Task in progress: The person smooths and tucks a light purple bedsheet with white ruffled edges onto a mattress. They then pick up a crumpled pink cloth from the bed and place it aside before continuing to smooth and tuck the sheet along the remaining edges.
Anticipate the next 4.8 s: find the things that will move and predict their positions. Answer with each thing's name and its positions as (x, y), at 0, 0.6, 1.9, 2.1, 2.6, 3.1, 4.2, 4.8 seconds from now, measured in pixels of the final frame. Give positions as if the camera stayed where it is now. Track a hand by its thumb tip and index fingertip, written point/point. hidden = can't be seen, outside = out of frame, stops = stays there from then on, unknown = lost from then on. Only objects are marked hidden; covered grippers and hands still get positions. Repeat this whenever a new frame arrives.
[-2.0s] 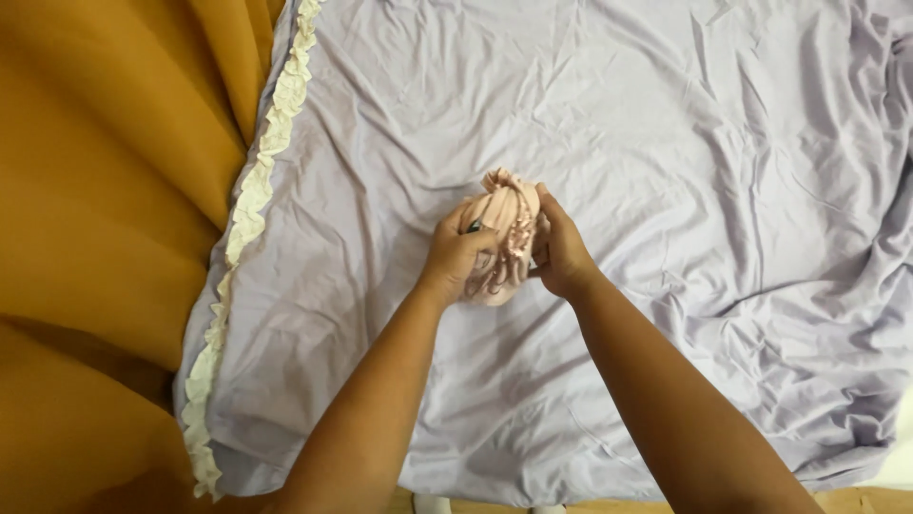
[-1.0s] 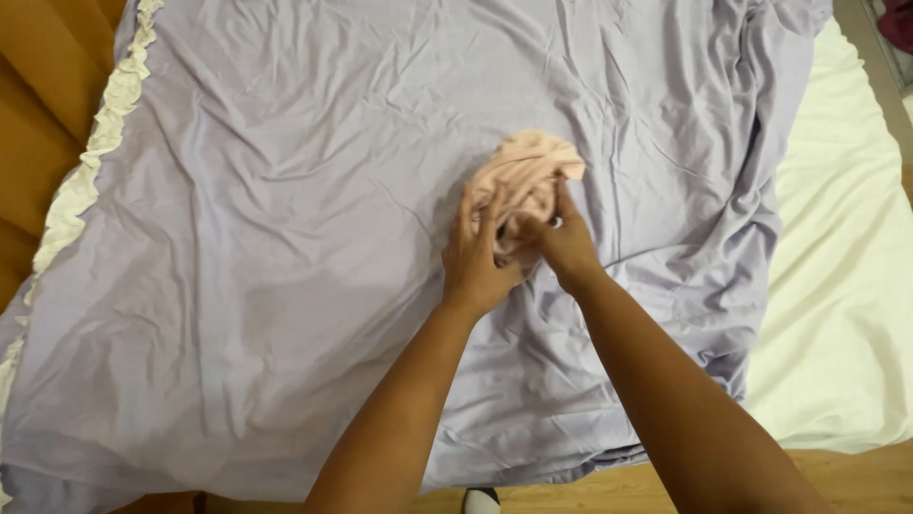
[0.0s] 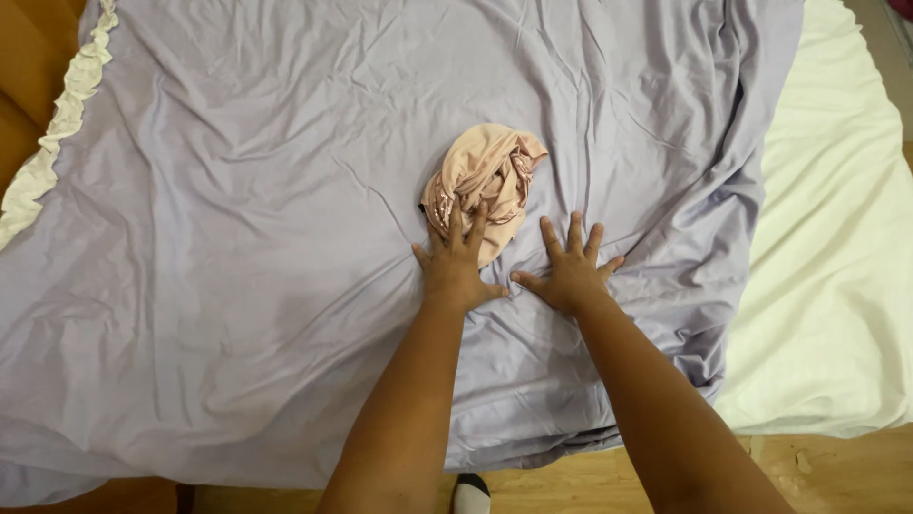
light purple ruffled bedsheet: (385, 186) (381, 196) (417, 204) (420, 207) (436, 201) (467, 195) (546, 212) (583, 141)
left hand: (507, 298)/(483, 202) (504, 302)/(476, 221) (597, 322)/(591, 316) (607, 335)/(601, 324) (640, 291)/(571, 222) (639, 262)/(607, 208) (683, 283)/(611, 238) (714, 247)/(677, 199)
right hand: (511, 281)/(545, 219) (509, 287)/(539, 224) (617, 285)/(613, 284) (625, 293)/(619, 290) (641, 311)/(632, 229) (661, 296)/(648, 204) (682, 275)/(649, 212) (701, 243)/(658, 186)

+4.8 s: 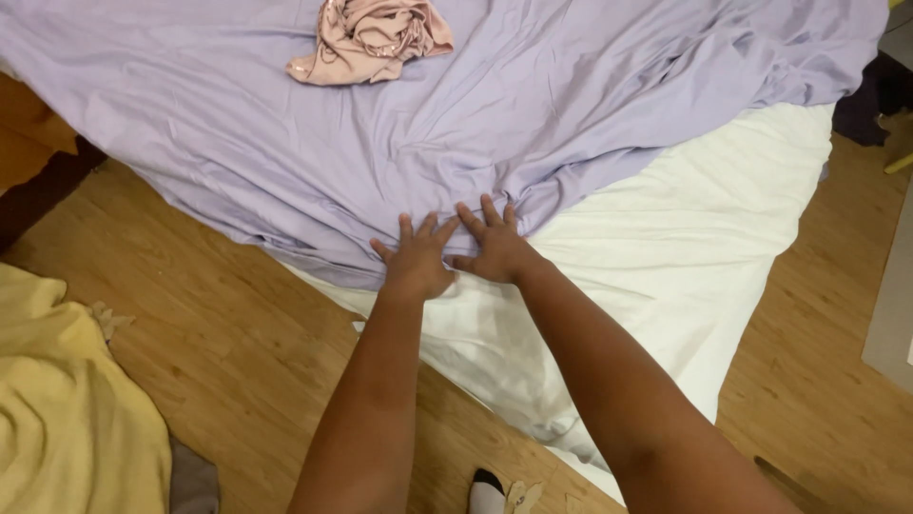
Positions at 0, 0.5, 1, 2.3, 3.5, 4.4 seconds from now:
light purple ruffled bedsheet: (407, 114) (414, 117) (417, 115) (409, 127) (433, 128) (449, 137)
left hand: (454, 277)/(456, 219) (460, 224)/(447, 215) (457, 239)/(445, 230) (440, 227)/(422, 213) (531, 288)/(528, 260) (536, 274)/(560, 263)
right hand: (451, 268)/(462, 207) (476, 255)/(480, 225) (485, 254)/(489, 248) (504, 261)/(504, 256) (563, 297)/(556, 256) (554, 273)/(566, 249)

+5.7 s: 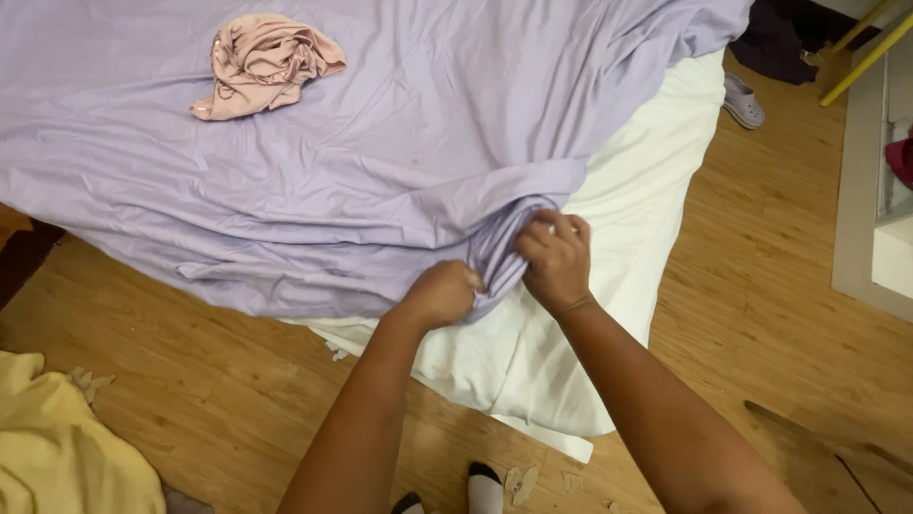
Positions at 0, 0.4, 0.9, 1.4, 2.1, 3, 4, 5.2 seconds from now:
light purple ruffled bedsheet: (345, 143) (350, 154) (359, 157) (354, 158) (369, 171) (407, 172) (416, 170) (430, 166)
left hand: (470, 288)/(484, 291) (476, 328)/(464, 313) (495, 317)/(467, 246) (499, 302)/(453, 249) (497, 297)/(459, 252) (549, 301)/(516, 225) (564, 289)/(516, 231) (549, 260)/(514, 232)
right hand: (535, 246)/(522, 242) (530, 309)/(533, 312) (504, 296)/(506, 289) (507, 283)/(512, 246) (508, 276)/(516, 238) (587, 239)/(581, 223) (616, 251)/(630, 258) (605, 295)/(609, 312)

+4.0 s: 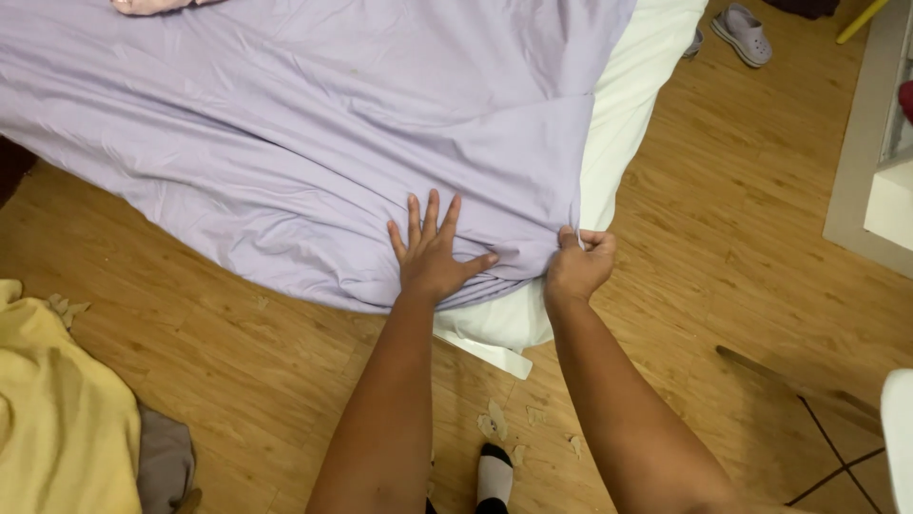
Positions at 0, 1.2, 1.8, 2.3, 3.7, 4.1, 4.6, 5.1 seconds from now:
light purple ruffled bedsheet: (340, 121) (349, 118) (346, 132) (368, 130) (358, 127) (359, 131) (370, 130) (357, 129)
left hand: (499, 265)/(456, 198) (482, 232)/(455, 199) (477, 229)/(447, 203) (494, 244)/(442, 206) (517, 273)/(507, 216) (483, 237)/(481, 219) (483, 240)/(471, 217) (484, 240)/(468, 223)
right hand: (566, 226)/(581, 235) (543, 274)/(544, 294) (536, 258)/(536, 241) (533, 290)/(529, 295) (556, 265)/(552, 274) (574, 288)/(573, 302) (521, 279)/(526, 217) (568, 241)/(543, 238)

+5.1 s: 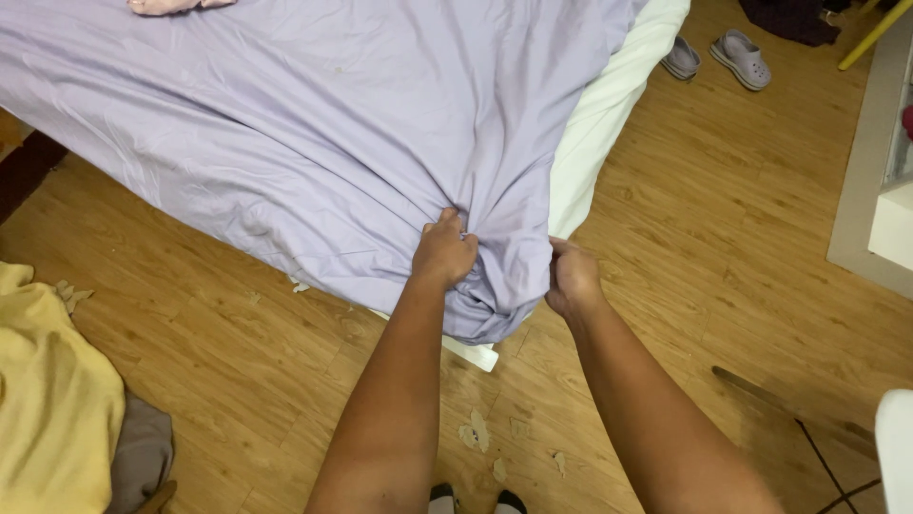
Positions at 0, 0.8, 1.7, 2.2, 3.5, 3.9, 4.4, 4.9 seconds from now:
light purple ruffled bedsheet: (349, 128) (354, 131) (347, 141) (351, 148) (351, 150) (349, 155) (348, 158) (339, 168)
left hand: (471, 235)/(458, 220) (466, 245)/(462, 239) (466, 236)/(454, 228) (451, 242)/(450, 226) (484, 247)/(473, 244) (467, 249)/(462, 254) (471, 263)/(462, 262) (523, 250)/(500, 238)
right hand: (556, 237)/(533, 236) (590, 248)/(597, 239) (545, 233)/(537, 248) (592, 287)/(574, 282) (572, 264)/(549, 245) (550, 272)/(528, 261) (543, 279)/(550, 279) (524, 296)/(539, 288)

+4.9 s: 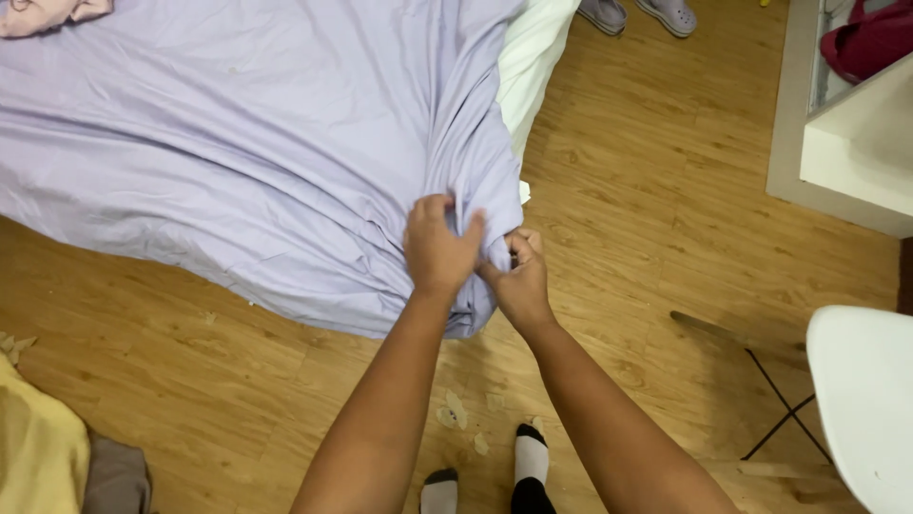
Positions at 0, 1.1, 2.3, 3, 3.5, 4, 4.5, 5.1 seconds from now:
light purple ruffled bedsheet: (271, 150) (265, 145) (278, 128) (264, 123) (281, 126) (280, 127) (291, 124) (298, 136)
left hand: (471, 214)/(447, 205) (428, 200)/(424, 214) (460, 156)/(431, 121) (396, 144)/(367, 121) (396, 148)/(358, 126) (395, 159)/(357, 134) (470, 133)/(436, 113) (424, 102)/(434, 111)
right hand: (479, 259)/(493, 250) (578, 206)/(572, 201) (461, 196)/(473, 119) (433, 171)/(416, 86) (432, 193)/(389, 106) (411, 163)/(392, 109) (487, 100)/(488, 82) (472, 110)/(455, 118)

